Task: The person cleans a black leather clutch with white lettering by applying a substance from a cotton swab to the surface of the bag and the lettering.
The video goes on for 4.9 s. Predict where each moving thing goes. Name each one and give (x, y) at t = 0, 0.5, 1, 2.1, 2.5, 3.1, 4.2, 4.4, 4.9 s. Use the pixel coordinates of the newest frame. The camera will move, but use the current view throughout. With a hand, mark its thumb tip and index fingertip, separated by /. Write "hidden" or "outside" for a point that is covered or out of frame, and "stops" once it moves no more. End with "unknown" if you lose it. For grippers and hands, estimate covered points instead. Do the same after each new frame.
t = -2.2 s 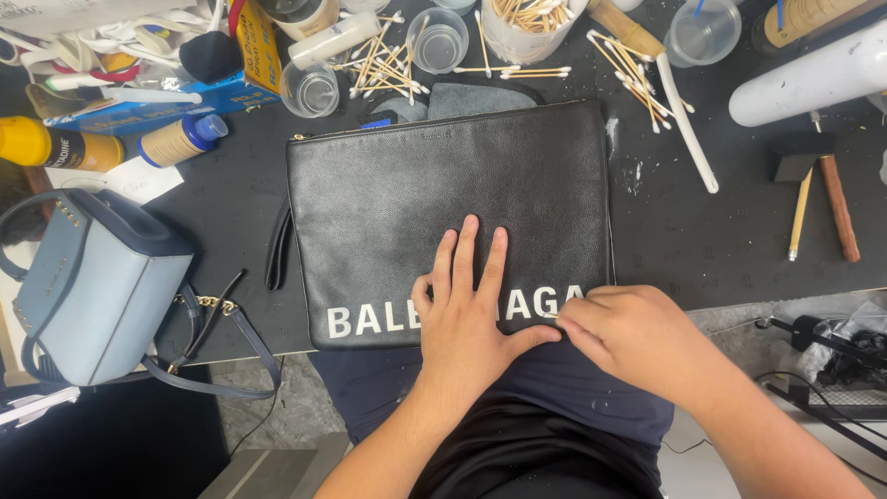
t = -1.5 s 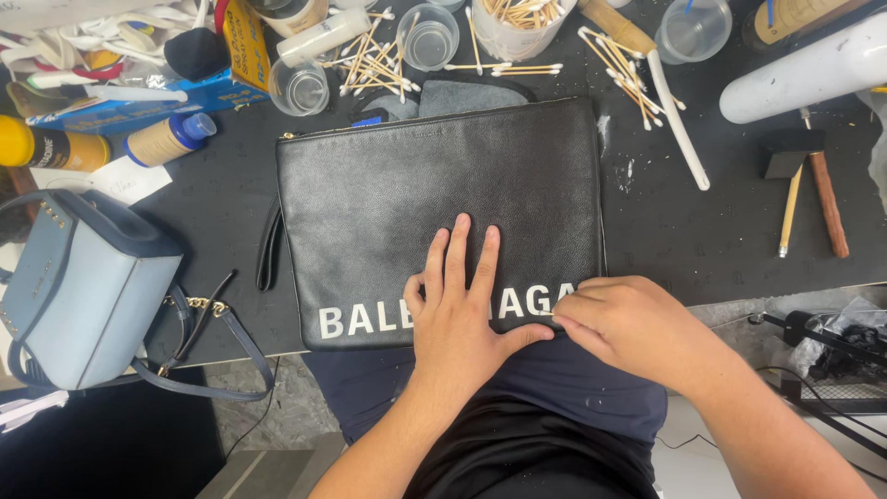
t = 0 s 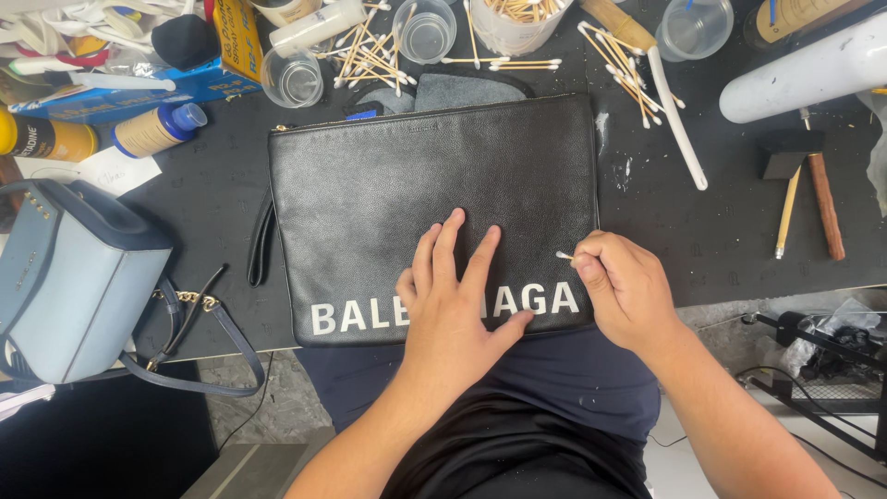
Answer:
wooden cotton swab: (571, 258) (574, 254) (578, 251) (573, 255) (573, 254) (582, 242) (604, 219) hidden hidden
left hand: (528, 320)/(494, 233) (526, 313)/(507, 227) (520, 306)/(506, 227) (519, 295)/(505, 230) (516, 296)/(501, 230) (522, 285)/(503, 220) (520, 268)/(500, 234) (521, 269)/(505, 236) (544, 251)/(514, 235)
right hand: (578, 257)/(583, 258) (583, 252)/(583, 258) (586, 250)/(584, 258) (581, 253)/(580, 259) (581, 252)/(577, 260) (592, 246)/(590, 248) (587, 263)/(596, 233) (568, 261)/(578, 213) (567, 234)/(578, 200)

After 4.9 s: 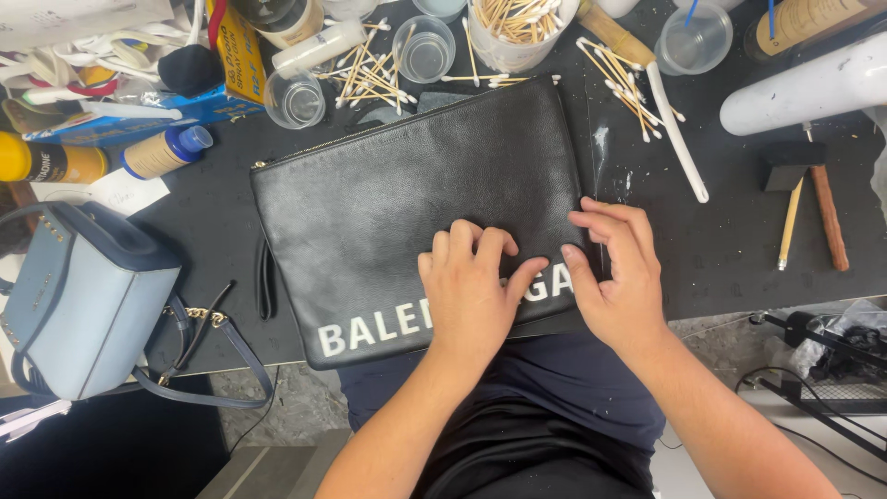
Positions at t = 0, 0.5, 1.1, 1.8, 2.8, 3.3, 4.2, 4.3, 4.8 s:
left hand: (542, 265)/(512, 249) (542, 270)/(516, 254) (521, 277)/(518, 260) (541, 280)/(520, 273) (536, 297)/(525, 256) (535, 287)/(528, 256) (536, 282)/(529, 254) (531, 294)/(530, 259) (533, 299)/(536, 261)
right hand: (566, 248)/(576, 214) (559, 248)/(571, 220) (558, 251)/(575, 222) (555, 251)/(574, 221) (557, 249)/(567, 223) (557, 249)/(563, 225) (556, 250)/(560, 227) stops

